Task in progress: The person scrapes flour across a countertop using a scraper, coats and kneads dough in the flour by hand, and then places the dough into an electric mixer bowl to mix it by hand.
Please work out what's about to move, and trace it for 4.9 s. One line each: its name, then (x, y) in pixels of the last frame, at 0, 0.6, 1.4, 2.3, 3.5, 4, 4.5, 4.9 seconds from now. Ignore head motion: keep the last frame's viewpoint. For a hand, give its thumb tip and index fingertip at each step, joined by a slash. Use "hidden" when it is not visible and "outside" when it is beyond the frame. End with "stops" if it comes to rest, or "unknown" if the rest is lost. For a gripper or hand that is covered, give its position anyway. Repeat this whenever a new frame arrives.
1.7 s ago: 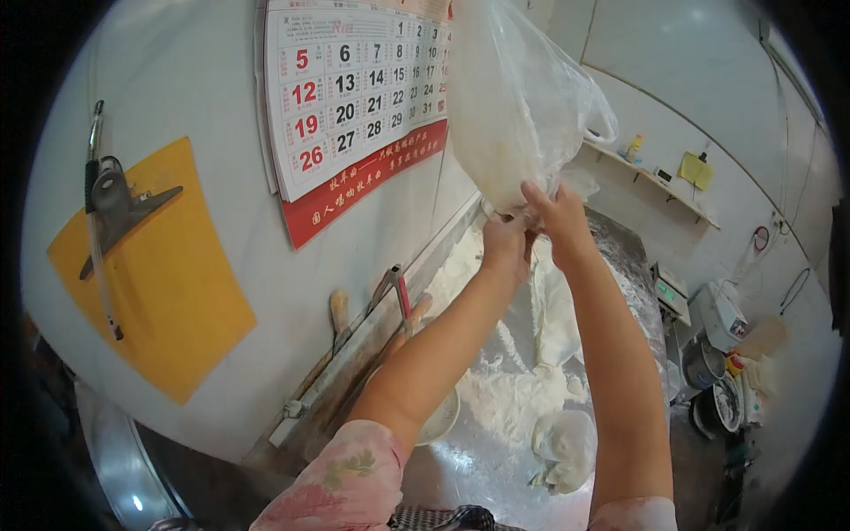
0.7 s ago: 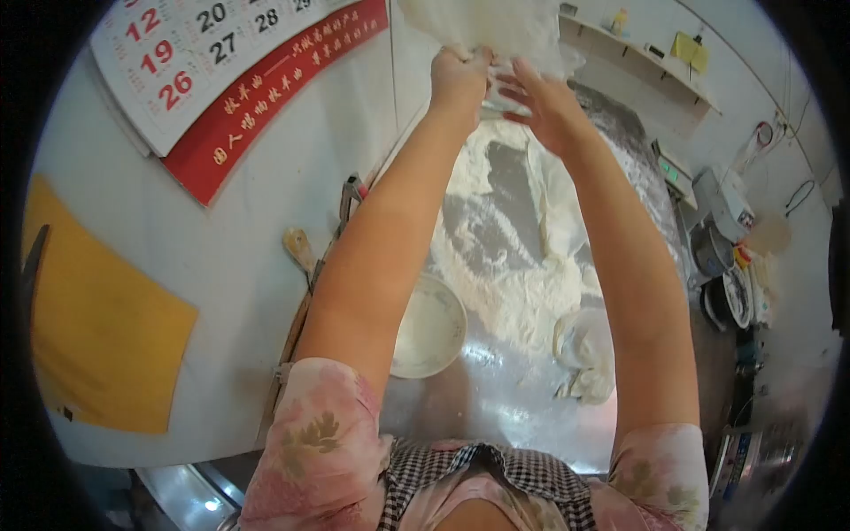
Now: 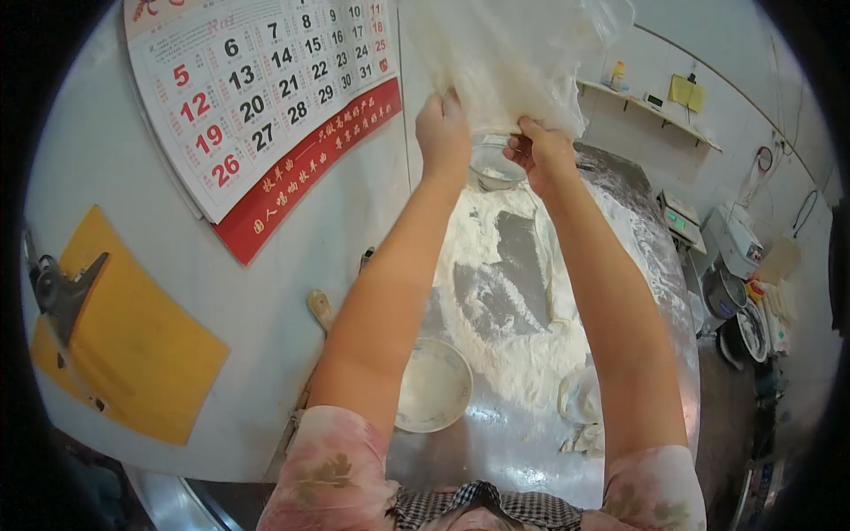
large translucent plastic bag: (505, 66) (494, 34) (449, 56) (309, 106) stops
small crumpled plastic bag: (582, 405) (582, 405) (582, 405) (582, 405) (615, 416) (496, 413) (429, 349) (469, 346)
white bowl: (429, 385) (429, 385) (429, 385) (429, 385) (457, 412) (415, 429) stops
left hand: (453, 91)/(458, 98) (415, 60)/(409, 72) (466, 112)/(456, 101) (479, 322)/(480, 294) (435, 380)/(435, 369) (494, 421)/(519, 390) (412, 342)/(418, 325) (455, 343)/(451, 324)
right hand: (522, 116)/(519, 119) (528, 121)/(521, 124) (504, 93)/(516, 75) (555, 336)/(554, 317) (631, 431)/(639, 418) (510, 412)/(506, 399) (607, 425)/(609, 414) (501, 365)/(506, 334)

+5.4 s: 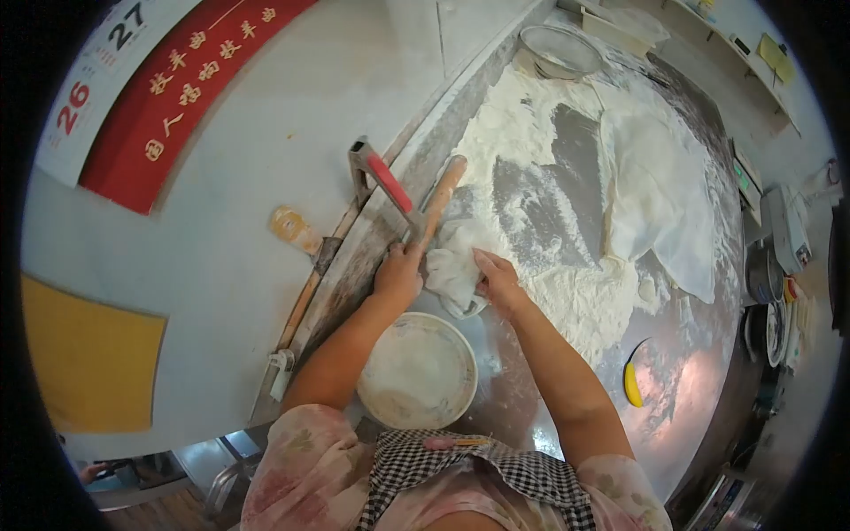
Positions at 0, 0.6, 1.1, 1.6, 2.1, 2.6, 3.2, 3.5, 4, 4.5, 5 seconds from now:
small crumpled plastic bag: (457, 268) (424, 266) (421, 272) (424, 264) (430, 258) hidden hidden hidden hidden hidden (440, 271)
metal scraper with yellow handle: (643, 373) (643, 373) (643, 368) (504, 182) (563, 277) (676, 368) (668, 384) (669, 385) (672, 383) (675, 385) (641, 308)
wooden rolling pin: (428, 226) (429, 219) (427, 213) (430, 209) (428, 213) (411, 206) stops
left hand: (414, 271)/(412, 241) (409, 266)/(410, 250) (412, 269)/(410, 247) (410, 265)/(403, 247) (416, 270)/(407, 254) (540, 157)/(529, 129) (592, 222)/(599, 204) (600, 230)/(600, 220) (662, 327)/(670, 318) (675, 337)/(675, 324) (544, 291)/(528, 269)
right hand: (475, 264)/(471, 255) (506, 276)/(500, 263) (647, 395)/(649, 385) (532, 190)/(519, 184) (586, 279)/(578, 277) (682, 382)/(686, 373) (675, 396)/(681, 384) (674, 398)/(682, 386) (677, 398)/(684, 386) (677, 400)/(686, 390) (660, 329)/(659, 314)

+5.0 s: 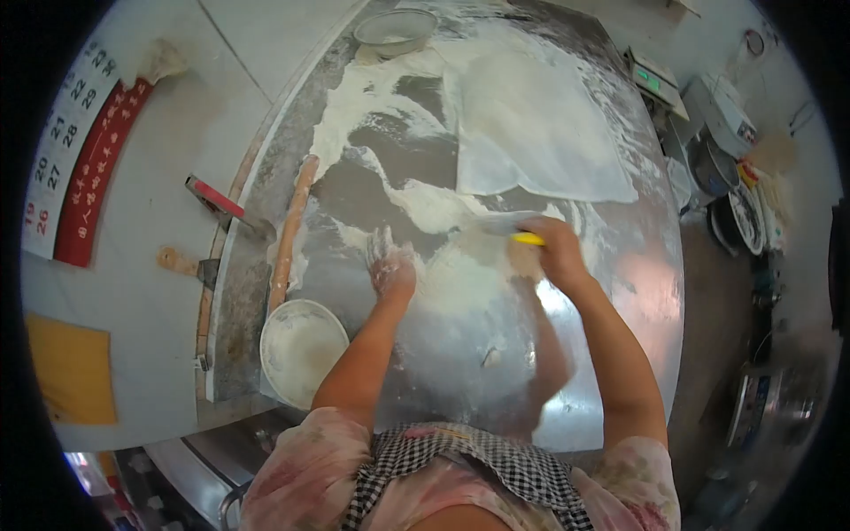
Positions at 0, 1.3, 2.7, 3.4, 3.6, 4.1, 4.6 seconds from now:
metal scraper with yellow handle: (514, 228) (593, 258) (547, 385) stops
handful of dough scraps: hidden hidden hidden (505, 295) (509, 295) (510, 310) (499, 318)
left hand: (404, 247)/(384, 233) (582, 292)/(575, 275) (466, 361)/(467, 342) (485, 275)/(500, 272) (491, 278)/(506, 273) (493, 295)/(506, 289) (481, 304)/(495, 293)
right hand: (538, 241)/(526, 226) (627, 264)/(618, 256) (556, 284)/(548, 265) (552, 250)/(539, 239) (544, 280)/(535, 264) (565, 289)/(570, 254) (559, 278)/(547, 260)

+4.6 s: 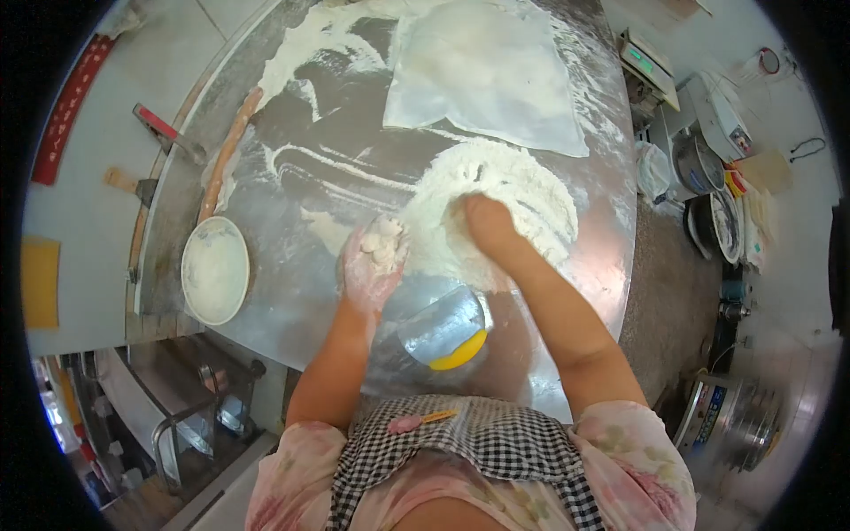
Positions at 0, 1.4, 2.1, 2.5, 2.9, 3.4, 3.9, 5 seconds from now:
handful of dough scraps: (384, 244) (357, 238) (371, 230) (353, 234) (391, 242) (422, 231) (376, 221) (675, 327)
left hand: (364, 226)/(383, 218) (332, 224)/(351, 205) (344, 219)/(361, 196) (330, 222)/(348, 202) (369, 224)/(391, 208) (406, 209)/(427, 197) (353, 205)/(373, 191) (663, 303)/(677, 302)
right hand: (469, 217)/(460, 197) (447, 218)/(435, 200) (419, 249)/(405, 228) (505, 206)/(492, 190) (530, 230)/(518, 219) (504, 236)/(502, 219) (450, 246)/(449, 235) (696, 322)/(694, 317)

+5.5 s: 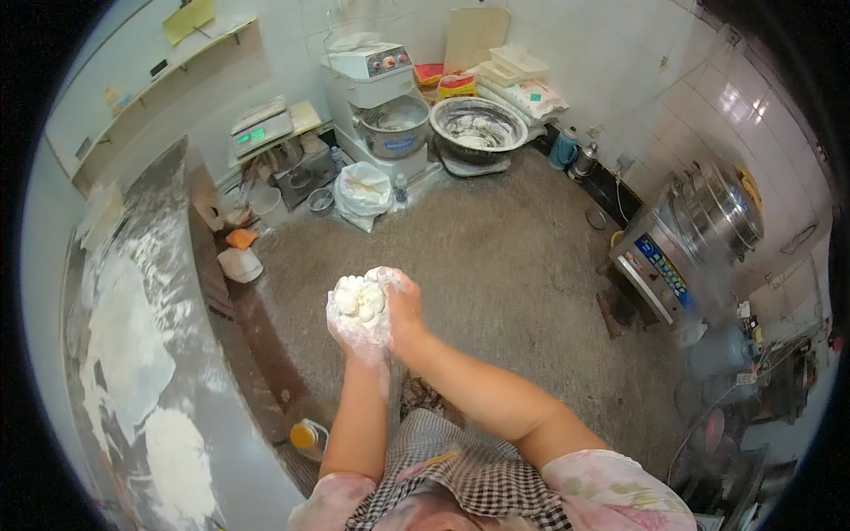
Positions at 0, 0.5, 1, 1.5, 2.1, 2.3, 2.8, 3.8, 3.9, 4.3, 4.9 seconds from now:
handful of dough scraps: (359, 300) (400, 127) (406, 94) (399, 99) (404, 133) stops
left hand: (333, 290)/(347, 284) (381, 125)/(391, 117) (392, 92)/(401, 87) (389, 107)/(392, 111) (390, 125)/(390, 128) stops
right hand: (380, 282)/(372, 276) (415, 114)/(408, 114) (414, 87)/(410, 88) (405, 97)/(405, 99) (391, 123)/(389, 119) stops

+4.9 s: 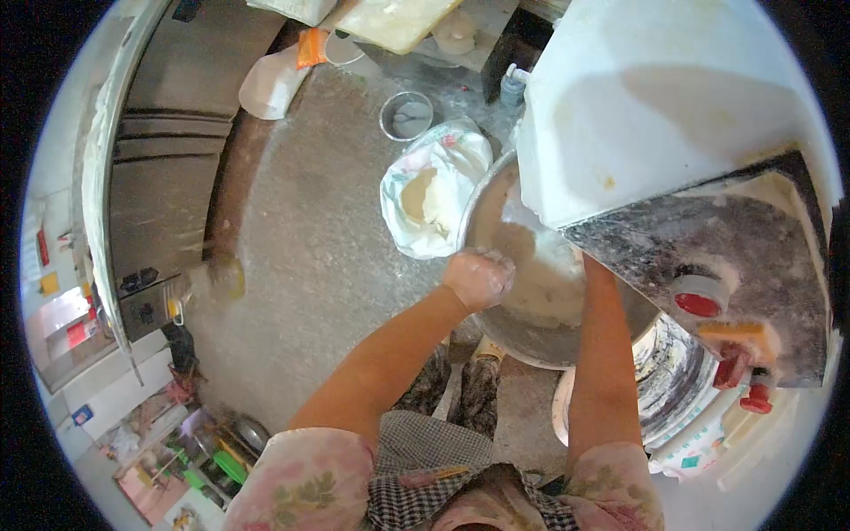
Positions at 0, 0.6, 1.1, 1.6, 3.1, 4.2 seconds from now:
handful of dough scraps: (563, 263) hidden hidden hidden (584, 294) (599, 309)
left hand: (506, 273)/(498, 274) (498, 281)/(494, 280) (496, 288)/(492, 282) (501, 290)/(500, 283) (506, 303)/(493, 303) (497, 293)/(512, 275)
right hand: (595, 207)/(605, 200) (580, 188)/(588, 181) (584, 192)/(591, 187) (585, 198)/(590, 193) (616, 292)/(615, 286) (564, 356)/(573, 335)

